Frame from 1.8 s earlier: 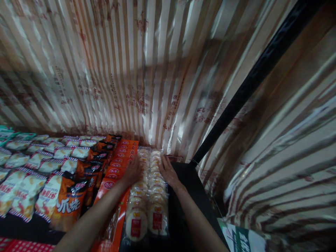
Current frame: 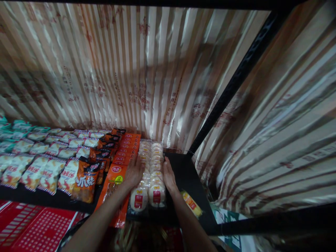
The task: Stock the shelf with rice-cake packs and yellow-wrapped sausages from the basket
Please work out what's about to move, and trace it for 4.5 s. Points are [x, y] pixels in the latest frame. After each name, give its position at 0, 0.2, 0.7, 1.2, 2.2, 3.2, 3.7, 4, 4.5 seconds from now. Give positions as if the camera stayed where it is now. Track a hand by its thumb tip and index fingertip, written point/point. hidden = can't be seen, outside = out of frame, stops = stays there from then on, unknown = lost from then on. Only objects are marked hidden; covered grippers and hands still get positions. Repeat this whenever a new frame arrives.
left hand: [143, 166]/[140, 157] [142, 177]/[138, 164] [149, 199]/[146, 182] [149, 200]/[146, 185] [152, 198]/[149, 183] [153, 198]/[146, 183] [154, 199]/[147, 183] [151, 202]/[145, 187] [145, 222]/[143, 207]
right hand: [165, 163]/[165, 158] [168, 168]/[167, 163] [163, 177]/[165, 170] [162, 177]/[163, 168] [157, 173]/[159, 164] [143, 171]/[143, 163] [141, 166]/[141, 158] [152, 170]/[151, 162] [156, 210]/[152, 195]

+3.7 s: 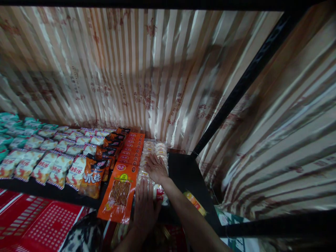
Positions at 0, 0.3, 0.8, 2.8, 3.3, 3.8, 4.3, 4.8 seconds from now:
left hand: [159, 198]/[152, 182] [155, 201]/[150, 185] [150, 220]/[148, 206] unknown
right hand: [145, 165]/[145, 157] [157, 169]/[155, 161] [160, 209]/[157, 194] unknown

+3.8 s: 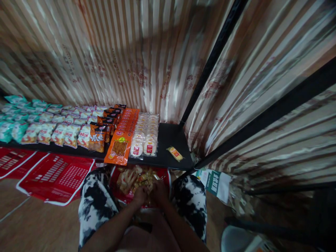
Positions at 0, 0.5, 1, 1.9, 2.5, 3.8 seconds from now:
yellow-wrapped sausage: hidden [151, 182] [153, 180] [153, 181] [156, 179] [158, 166]
left hand: [145, 193]/[149, 193] [144, 186]/[148, 185] [146, 185]/[149, 182] [146, 187]/[149, 181] [151, 187]/[153, 177] [154, 166]/[154, 163]
right hand: [155, 185]/[152, 184] [158, 181]/[155, 175] [160, 179]/[158, 173] [159, 178]/[158, 174] [160, 172]/[160, 170] [163, 166]/[165, 165]

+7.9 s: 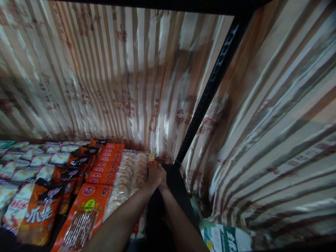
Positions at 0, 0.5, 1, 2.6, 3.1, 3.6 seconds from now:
yellow-wrapped sausage: hidden hidden [171, 223] [169, 223] [168, 215] [168, 207]

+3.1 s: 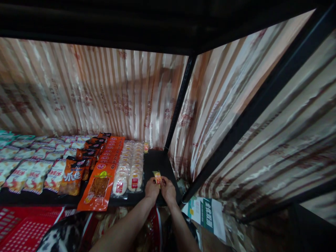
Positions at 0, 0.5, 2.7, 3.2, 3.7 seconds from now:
yellow-wrapped sausage: [158, 179] [158, 175] [156, 153] [154, 149] [153, 148]
left hand: [158, 183]/[159, 180] [155, 180]/[158, 175] [155, 157]/[157, 156] [153, 153]/[156, 153] unknown
right hand: [163, 182]/[160, 179] [161, 179]/[160, 174] [157, 158]/[157, 153] [155, 154]/[156, 150] [154, 153]/[155, 148]

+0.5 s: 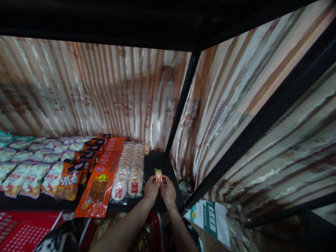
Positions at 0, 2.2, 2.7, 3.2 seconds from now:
yellow-wrapped sausage: [159, 178] [156, 154] [155, 151] [154, 149]
left hand: [155, 184]/[158, 178] [156, 159]/[158, 158] [154, 155]/[156, 155] unknown
right hand: [162, 183]/[161, 178] [157, 160]/[158, 155] [155, 156]/[156, 151] [155, 155]/[155, 150]

